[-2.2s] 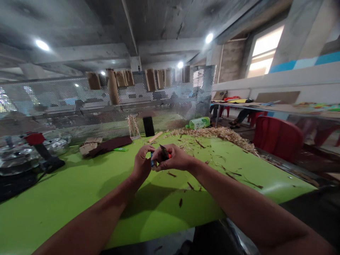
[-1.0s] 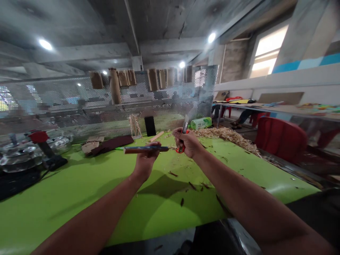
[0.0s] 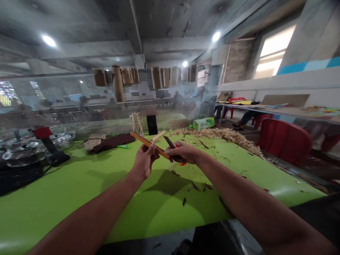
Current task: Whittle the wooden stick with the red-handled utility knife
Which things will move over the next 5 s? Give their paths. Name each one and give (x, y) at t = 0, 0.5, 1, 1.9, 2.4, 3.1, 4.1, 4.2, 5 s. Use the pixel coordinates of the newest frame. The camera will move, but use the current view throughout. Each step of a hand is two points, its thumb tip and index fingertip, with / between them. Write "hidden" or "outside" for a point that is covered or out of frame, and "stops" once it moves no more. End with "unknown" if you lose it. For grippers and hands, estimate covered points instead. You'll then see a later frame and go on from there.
wooden stick: (151, 146) (150, 141) (151, 139) (166, 148) (175, 149) (161, 136) (157, 146) (157, 146) (181, 158)
red-handled utility knife: (174, 149) (173, 150) (176, 145) (178, 141) (199, 135) (188, 139) (168, 149) stops
left hand: (157, 143)/(151, 147) (155, 143)/(154, 147) (153, 146)/(156, 144) (170, 162)/(170, 152) (170, 169)/(175, 155) (139, 136)/(151, 136) (163, 155)/(160, 150) (163, 154)/(160, 150) (180, 171)/(180, 160)
right hand: (165, 152)/(170, 159) (163, 153)/(168, 159) (165, 144)/(171, 151) (178, 143)/(176, 145) (191, 124)/(189, 128) (176, 137)/(179, 139) (169, 152)/(168, 153) (170, 151)/(168, 153) (188, 140)/(187, 141)

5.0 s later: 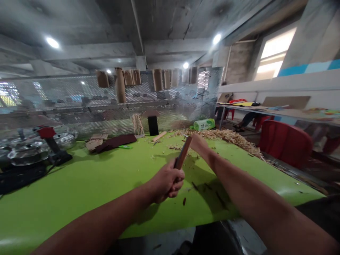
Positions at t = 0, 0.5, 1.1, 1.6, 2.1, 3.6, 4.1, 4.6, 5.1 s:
wooden stick: (181, 159) (161, 151) (162, 149) (165, 152) (165, 151) (180, 159) (163, 149) (166, 150) (163, 150)
red-handled utility knife: (170, 149) (171, 148) (172, 147) (187, 136) (176, 144) (189, 137) (176, 143) (177, 142) (184, 138)
left hand: (181, 172)/(181, 160) (167, 157)/(163, 153) (169, 158)/(167, 153) (171, 159)/(171, 154) (171, 157)/(170, 155) (182, 169)/(179, 159) (169, 156)/(168, 153) (171, 158)/(170, 152) (168, 157)/(168, 152)
right hand: (188, 141)/(187, 142) (172, 150)/(171, 152) (173, 148)/(173, 150) (187, 138)/(185, 140) (177, 146)/(176, 148) (190, 140)/(188, 142) (176, 145)/(175, 146) (178, 143)/(177, 144) (183, 140)/(182, 141)

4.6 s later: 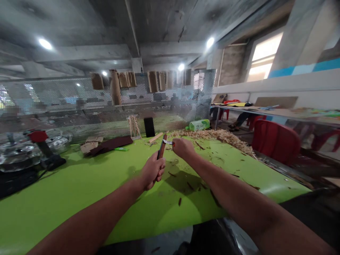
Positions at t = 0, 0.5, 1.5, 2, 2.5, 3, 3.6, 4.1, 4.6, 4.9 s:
wooden stick: (161, 151) (159, 151) (178, 158) (154, 150) (148, 151) (161, 156) (157, 147) (158, 147) (173, 152) (161, 150)
red-handled utility knife: (173, 143) (180, 138) (178, 142) (177, 145) (179, 155) (181, 142) (168, 147) (168, 150) (191, 134) (174, 143)
left hand: (167, 159)/(166, 153) (164, 158)/(163, 154) (177, 168)/(177, 159) (155, 148)/(159, 153) (158, 152)/(154, 148) (156, 149)/(163, 152) (161, 156)/(159, 153) (164, 157)/(163, 153) (177, 169)/(177, 158) (164, 158)/(164, 155)
right hand: (173, 144)/(173, 145) (179, 140)/(178, 142) (185, 141)/(186, 143) (168, 140)/(169, 143) (167, 139)/(165, 145) (171, 138)/(175, 141) (169, 149)/(169, 150) (168, 150)/(168, 151) (189, 137)/(187, 139) (173, 145)/(171, 145)

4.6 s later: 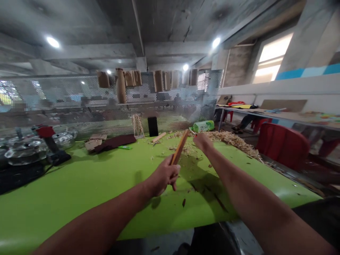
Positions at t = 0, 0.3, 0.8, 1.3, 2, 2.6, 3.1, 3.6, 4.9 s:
wooden stick: (178, 152) (165, 150) (166, 148) (171, 152) (170, 160) (160, 157) (167, 160) (160, 158) (161, 159)
red-handled utility knife: (195, 135) (178, 143) (178, 143) (184, 137) (181, 144) (169, 151) (182, 139) (168, 152) (171, 148)
left hand: (182, 169)/(181, 158) (169, 158)/(169, 155) (170, 156)/(168, 157) (175, 164)/(176, 159) (176, 167)/(175, 163) (166, 156)/(164, 156) (173, 160)/(173, 159) (165, 157)/(165, 157) (166, 155)/(166, 158)
right hand: (193, 137)/(191, 140) (177, 145)/(175, 145) (178, 145)/(178, 146) (185, 140)/(184, 141) (172, 138)/(174, 143) (171, 153)/(170, 154) (181, 142)/(181, 144) (171, 152)/(171, 154) (173, 149)/(173, 151)

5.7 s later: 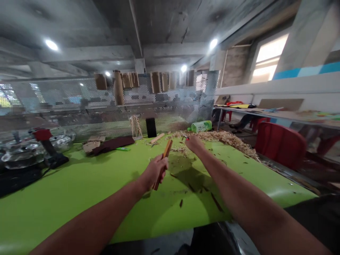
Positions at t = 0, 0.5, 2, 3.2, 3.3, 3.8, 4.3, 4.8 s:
wooden stick: (164, 161) (156, 158) (157, 162) (163, 161) (158, 161) (158, 158) (158, 156) (166, 159)
red-handled utility knife: (188, 139) (169, 150) (179, 141) (187, 139) (176, 144) (169, 151) (167, 153) (187, 138)
left hand: (167, 159)/(169, 166) (162, 155)/(160, 154) (164, 159)/(165, 156) (169, 161)/(169, 156) (162, 157)/(164, 156) (164, 156)/(162, 156) (163, 157)/(163, 157) (170, 161)/(171, 158)
right hand: (188, 141)/(187, 142) (171, 152)/(169, 154) (182, 144)/(181, 145) (186, 143)/(185, 144) (177, 146)/(176, 148) (171, 153)/(170, 155) (169, 154)/(169, 156) (187, 142)/(187, 143)

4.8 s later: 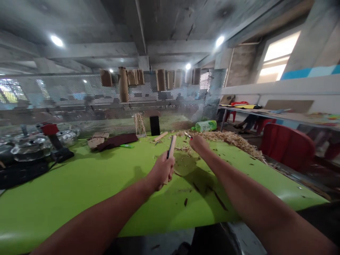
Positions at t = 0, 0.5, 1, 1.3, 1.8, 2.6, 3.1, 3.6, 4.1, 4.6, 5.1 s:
wooden stick: (170, 157) (163, 156) (183, 164) (163, 155) (163, 155) (162, 154) (165, 155) (181, 163) (161, 155) (164, 158) (177, 156)
red-handled utility knife: (191, 137) (171, 151) (180, 144) (185, 140) (172, 149) (175, 147) (174, 148) (174, 148) (173, 148) (174, 148) (196, 137)
left hand: (174, 160)/(174, 157) (168, 156)/(168, 156) (183, 167)/(182, 161) (168, 157)/(168, 156) (168, 157)/(167, 157) (167, 156)/(166, 156) (169, 157)/(169, 158) (183, 167)/(181, 161) (164, 156)/(164, 157) (168, 159)/(169, 159) (179, 164)/(178, 158)
right hand: (191, 142)/(190, 143) (173, 152)/(172, 154) (191, 144)/(190, 145) (186, 143)/(185, 144) (174, 150)/(173, 152) (175, 148)/(174, 150) (176, 149)/(175, 151) (189, 144)/(188, 145) (169, 152)/(170, 151) (176, 150)/(174, 151) (195, 141)/(195, 143)

